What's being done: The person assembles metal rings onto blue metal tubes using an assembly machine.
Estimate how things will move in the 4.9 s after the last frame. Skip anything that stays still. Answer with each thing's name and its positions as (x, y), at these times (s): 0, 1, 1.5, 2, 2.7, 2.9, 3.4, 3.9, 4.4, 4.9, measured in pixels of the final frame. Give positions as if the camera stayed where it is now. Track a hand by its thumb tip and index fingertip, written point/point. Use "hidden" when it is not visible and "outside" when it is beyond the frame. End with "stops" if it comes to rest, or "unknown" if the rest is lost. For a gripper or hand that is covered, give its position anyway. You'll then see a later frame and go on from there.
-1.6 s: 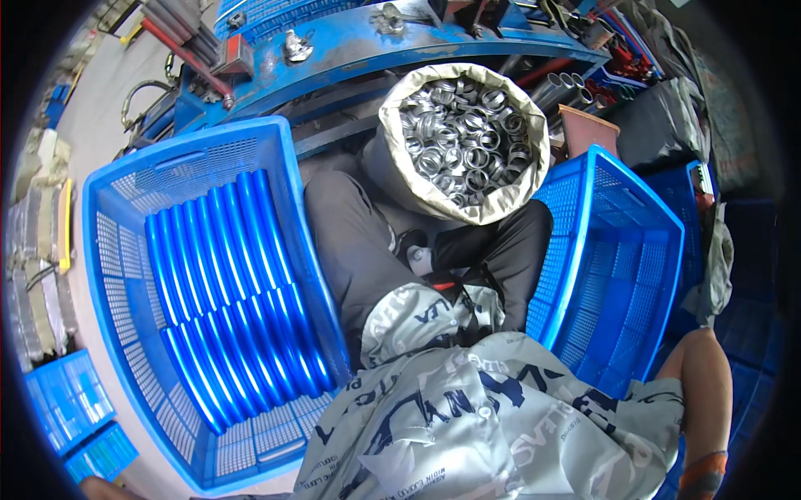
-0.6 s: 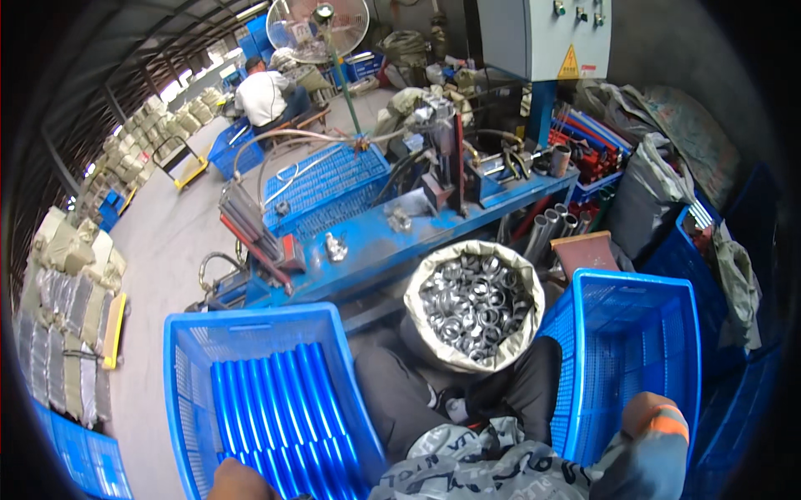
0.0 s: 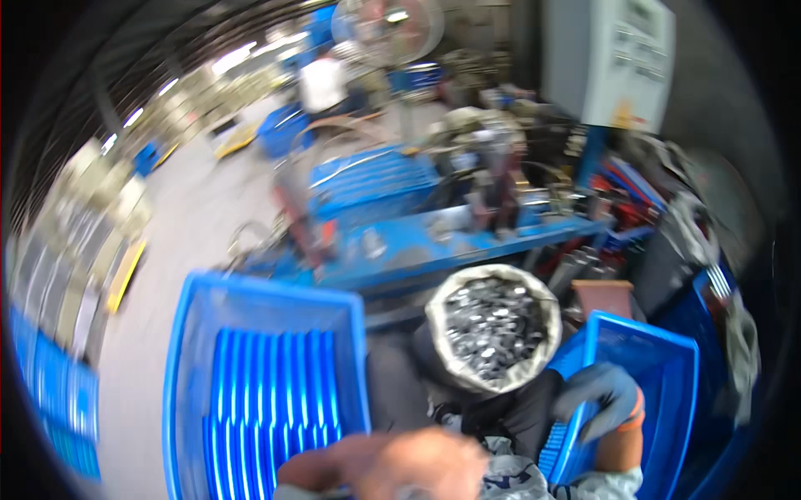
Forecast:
white woven sack of metal rings: (492, 329) (492, 329) (492, 329) (492, 329) (492, 329) (492, 329) (496, 321) (493, 323) (486, 314) (486, 318)
shiny blue metal tube: hidden (241, 466) (263, 462) (309, 480) (310, 451) (305, 444) stops
left hand: outside/(448, 496) (233, 452)/(211, 448) (267, 465)/(238, 455) (316, 473)/(281, 453) (338, 436)/(312, 421) (359, 406)/(338, 393) (443, 314)/(436, 307) (436, 312)/(431, 312) (438, 290)/(437, 294) (455, 288)/(442, 276)
right hand: (577, 433)/(557, 409) (560, 333)/(569, 316) (488, 345)/(493, 325) (483, 353)/(492, 348) (474, 352)/(490, 335) (490, 352)/(503, 334) (546, 290)/(554, 287) (549, 290)/(548, 292) (550, 269)/(547, 278) (511, 277)/(521, 261)

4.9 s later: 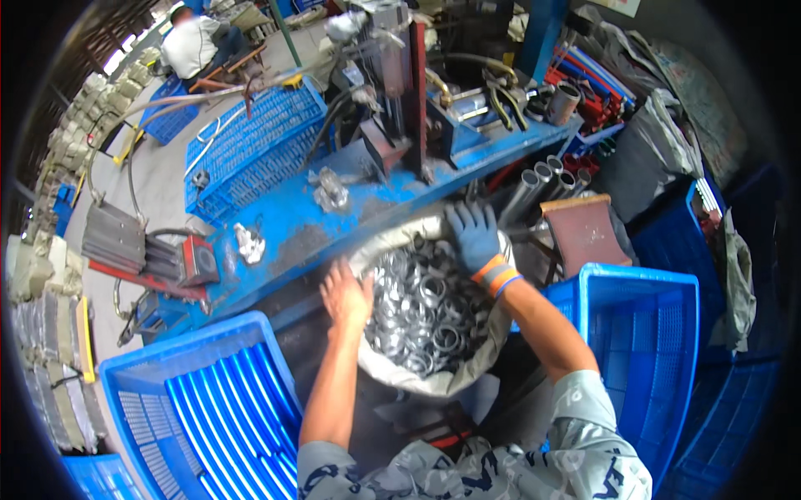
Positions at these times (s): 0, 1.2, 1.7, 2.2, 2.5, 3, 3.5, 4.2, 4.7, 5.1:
white woven sack of metal rings: (423, 306) (428, 303) (423, 308) (419, 293) (397, 312) (436, 294) (443, 293) (435, 298) (440, 295) (431, 294)
empty blue plastic crate: (630, 369) (630, 369) (630, 369) (630, 369) (630, 369) (630, 369) (630, 369) (630, 369) (614, 378) (622, 422)
left hand: (365, 276)/(341, 262) (352, 276)/(345, 280) (391, 362)/(387, 364) (390, 347)/(404, 329) (365, 350)/(362, 344) (358, 319)/(363, 314) (358, 307)/(372, 300) (368, 254)/(364, 261) (354, 285)/(350, 283) (361, 315)/(342, 305)
right hand: (446, 239)/(455, 210) (475, 207)/(484, 204) (492, 335)/(506, 328) (507, 321)/(493, 309) (501, 335)/(502, 328) (532, 266)/(525, 277) (534, 279)/(529, 292) (478, 230)/(487, 234) (572, 274)/(584, 276) (586, 337)/(595, 334)

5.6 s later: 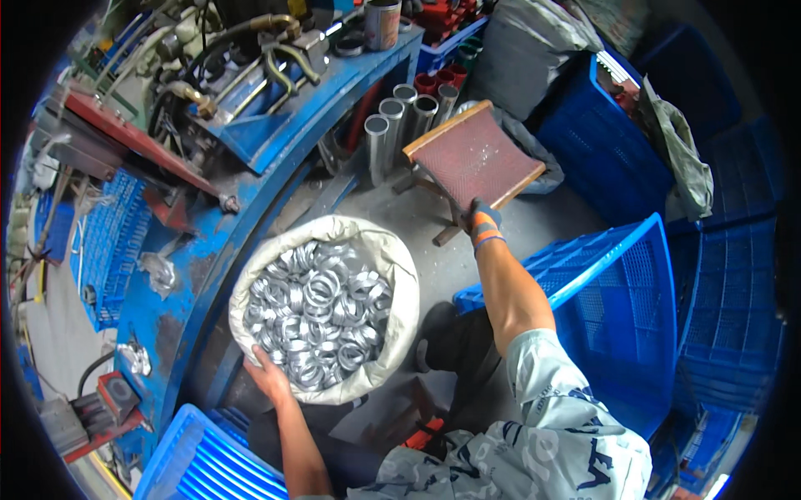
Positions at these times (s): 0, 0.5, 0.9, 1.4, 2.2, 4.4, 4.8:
white woven sack of metal rings: (324, 310) (310, 323) (326, 330) (311, 373) (664, 438) (330, 249) (300, 281)
wooden folding stool with reddish seat: (476, 160) (452, 211) (452, 211) (452, 211) hidden hidden hidden
left hand: (257, 343)/(250, 348) (251, 329)/(239, 335) (269, 354)/(261, 353) (237, 397)/(219, 372) unknown
right hand: (480, 190)/(483, 201) (421, 268)/(430, 279) (399, 316)/(401, 300) (406, 328)/(409, 307) unknown

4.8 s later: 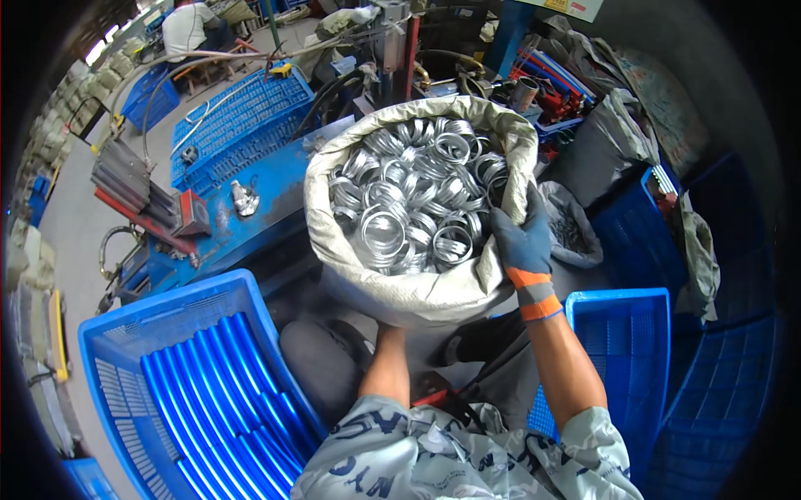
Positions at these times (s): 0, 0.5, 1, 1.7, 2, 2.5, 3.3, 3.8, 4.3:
white woven sack of metal rings: (421, 210) (451, 215) (468, 222) (474, 219) (456, 220) (437, 227) (454, 221) (429, 217) (415, 229)
empty blue plastic crate: (607, 375) (607, 375) (607, 375) (607, 375) (607, 375) (607, 395) (606, 337) stops
left hand: (405, 305)/(404, 290) (313, 284)/(308, 278) (362, 180)/(354, 167) (354, 267)/(354, 261) (332, 283)/(349, 262) (331, 283)/(348, 261) (304, 188)/(279, 174) (336, 128)/(344, 143) (355, 121)/(342, 135)
right hand: (497, 212)/(519, 183) (522, 216)/(550, 189) (560, 258)/(552, 241) (566, 266)/(552, 262) (543, 279)/(534, 256) (584, 344)/(603, 328) (527, 141)/(534, 117) (488, 103)/(480, 117) (455, 116)/(462, 114)

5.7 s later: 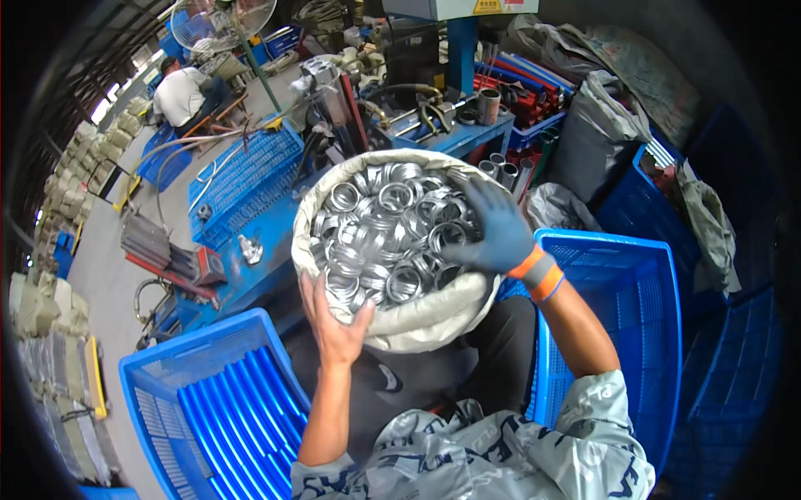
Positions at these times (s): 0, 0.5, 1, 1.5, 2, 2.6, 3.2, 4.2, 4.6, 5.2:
white woven sack of metal rings: (398, 250) (397, 254) (361, 290) (365, 275) (382, 266) (368, 279) (376, 271) (351, 276) (381, 274) (376, 275)
left hand: (369, 304)/(318, 275) (367, 320)/(331, 303) (301, 453)/(287, 457) (315, 453)/(297, 454) (366, 458)/(358, 460) (320, 465)/(314, 452) (167, 373)/(146, 373) (326, 341)/(325, 341) (346, 318)/(333, 319) (336, 338)/(330, 341)
right hand: (451, 253)/(470, 183) (483, 230)/(493, 201) (373, 260)/(356, 222) (383, 257)/(367, 227) (389, 250)/(371, 221) (385, 255)/(376, 223) (382, 242)/(364, 216) (383, 264)/(361, 228) (395, 271)/(398, 214) (398, 267)/(391, 214)

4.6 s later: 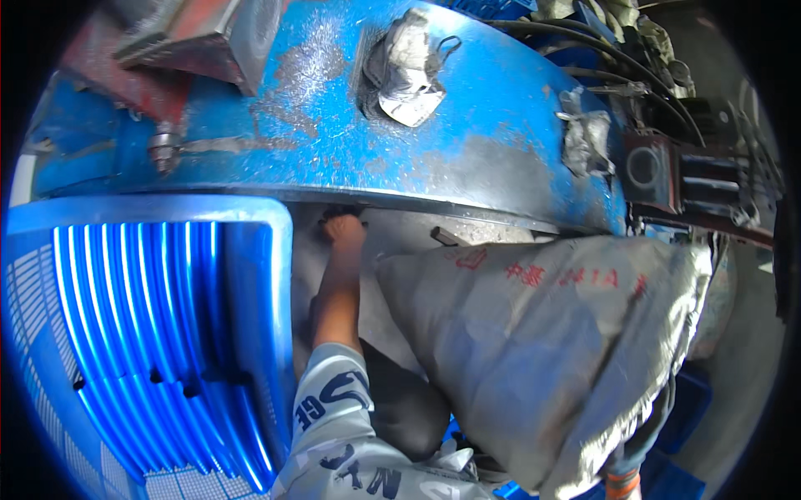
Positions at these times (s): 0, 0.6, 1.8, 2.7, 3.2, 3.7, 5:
white woven sack of metal rings: (563, 350) (560, 346) (597, 388) (630, 384) stops
shiny blue metal tube: hidden hidden (218, 440) outside outside outside outside
silver metal ring: hidden hidden hidden (649, 483) outside outside hidden
left hand: (368, 228)/(345, 210) (337, 245)/(324, 238) (233, 445)/(189, 424) outside outside outside outside
right hand: (620, 426)/(670, 383) (619, 418)/(668, 374) (629, 417)/(636, 411) (647, 498)/(679, 446) outside/(674, 474) outside/(669, 477) (674, 469)/(667, 468)

